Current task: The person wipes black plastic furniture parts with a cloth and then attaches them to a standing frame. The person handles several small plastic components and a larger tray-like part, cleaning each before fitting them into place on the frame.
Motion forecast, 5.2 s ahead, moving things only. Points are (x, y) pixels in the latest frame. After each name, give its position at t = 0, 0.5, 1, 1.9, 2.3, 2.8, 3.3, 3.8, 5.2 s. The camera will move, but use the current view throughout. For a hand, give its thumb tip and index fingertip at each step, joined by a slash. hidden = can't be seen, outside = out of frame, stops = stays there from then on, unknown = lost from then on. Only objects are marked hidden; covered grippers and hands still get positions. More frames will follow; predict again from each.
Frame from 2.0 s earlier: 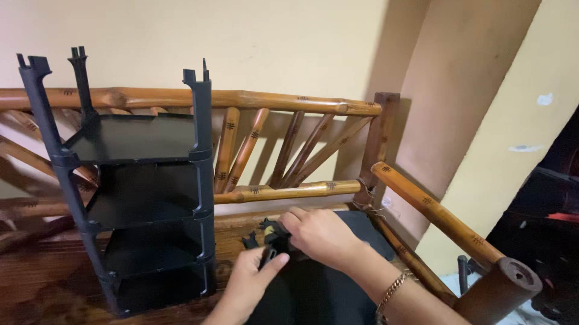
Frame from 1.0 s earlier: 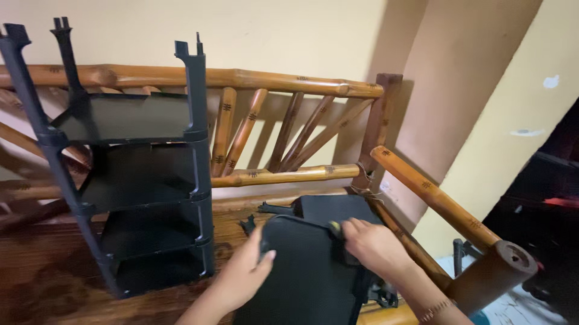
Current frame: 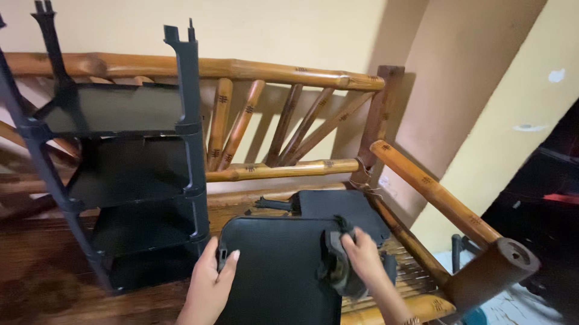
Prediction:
black plastic tray: (280, 275) (284, 268) (274, 275) (286, 297) (269, 304) (286, 295) (262, 261) (259, 274) (266, 289)
gray and yellow cloth: (342, 264) (293, 206) (346, 213) (323, 248) (306, 248) (336, 262) (409, 240) (325, 232) (345, 274)
left hand: (237, 252)/(228, 242) (277, 219)/(279, 216) (247, 221)/(259, 223) (271, 242)/(275, 236) (258, 246)/(261, 243) (255, 248)/(261, 247) (175, 222)/(192, 221) (205, 227)/(217, 228) (227, 239)/(238, 236)
right hand: (345, 233)/(349, 238) (295, 197)/(307, 187) (364, 187)/(354, 173) (298, 244)/(311, 227) (272, 248)/(287, 235) (341, 260)/(351, 250) (433, 210)/(413, 202) (327, 230)/(331, 215) (339, 261)/(343, 230)

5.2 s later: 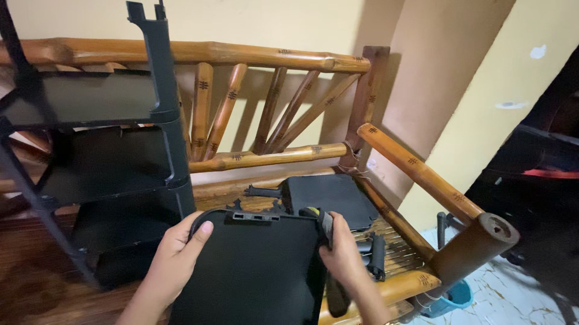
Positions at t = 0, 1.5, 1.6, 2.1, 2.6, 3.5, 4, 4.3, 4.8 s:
black plastic tray: (251, 275) (290, 271) (295, 271) (283, 267) (281, 274) (290, 280) (259, 265) (273, 242) (171, 210)
gray and yellow cloth: (331, 257) (345, 195) (345, 199) (344, 225) (344, 228) (344, 229) (323, 260) (338, 204) (286, 244)
left hand: (208, 226)/(220, 224) (273, 222)/(268, 218) (273, 224)/(265, 226) (238, 235)/(241, 241) (253, 267)/(257, 243) (266, 273)/(274, 262) (226, 256)/(241, 243) (219, 232)/(248, 217) (96, 203)/(110, 191)
right hand: (325, 244)/(329, 214) (296, 225)/(304, 208) (287, 232)/(292, 212) (333, 223)/(337, 208) (342, 225)/(345, 213) (351, 229)/(346, 206) (318, 261)/(325, 260) (330, 190)/(338, 186) (304, 199)/(308, 203)

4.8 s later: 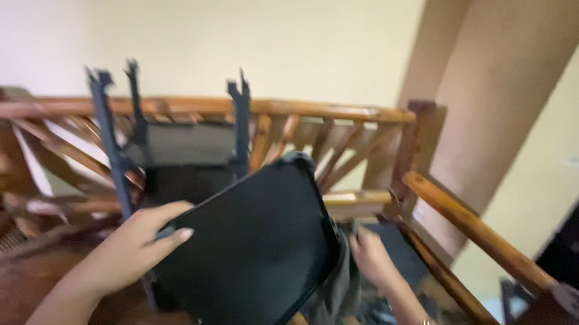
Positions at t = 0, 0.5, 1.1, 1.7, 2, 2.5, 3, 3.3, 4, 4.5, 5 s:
black plastic tray: (246, 244) (226, 178) (227, 160) (378, 106) (356, 122) (360, 109) (364, 94) (379, 100) (401, 96) (465, 96) (445, 86)
gray and yellow cloth: (335, 284) (324, 266) (324, 266) hidden hidden hidden hidden hidden hidden hidden hidden
black tiered shelf frame: (176, 185) (176, 185) (176, 185) (191, 200) (212, 205) (218, 215) (215, 221) (213, 224) (215, 221) (192, 209) (208, 214)
left hand: (197, 234)/(204, 225) (117, 216)/(124, 195) (137, 209)/(137, 190) (145, 163)/(101, 161) (198, 208)/(172, 206) (220, 218)/(194, 214) (281, 231)/(266, 207) (286, 231)/(271, 205) (296, 193)/(274, 145) (276, 188)/(264, 163) (228, 201)/(175, 165)
right hand: (352, 240)/(356, 244) (336, 210)/(323, 211) (343, 199)/(328, 195) (422, 181)/(407, 197) (408, 188)/(383, 207) (424, 190)/(409, 202) (428, 184)/(419, 200) (441, 184)/(426, 198) (462, 187)/(441, 196) (539, 191)/(514, 201) (493, 176)/(471, 187)

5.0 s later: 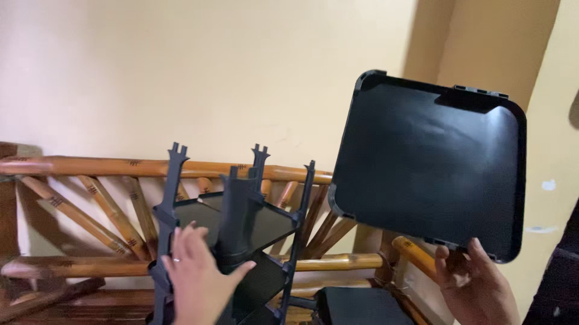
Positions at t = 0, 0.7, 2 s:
black plastic tray: (432, 167) (442, 151) (399, 62)
black tiered shelf frame: (233, 280) (251, 278) (268, 317)
left hand: (246, 265)/(201, 228) (210, 241)/(162, 193) (341, 84)/(326, 92)
right hand: (481, 245)/(464, 254) (486, 238)/(464, 243) (437, 187)/(460, 121)

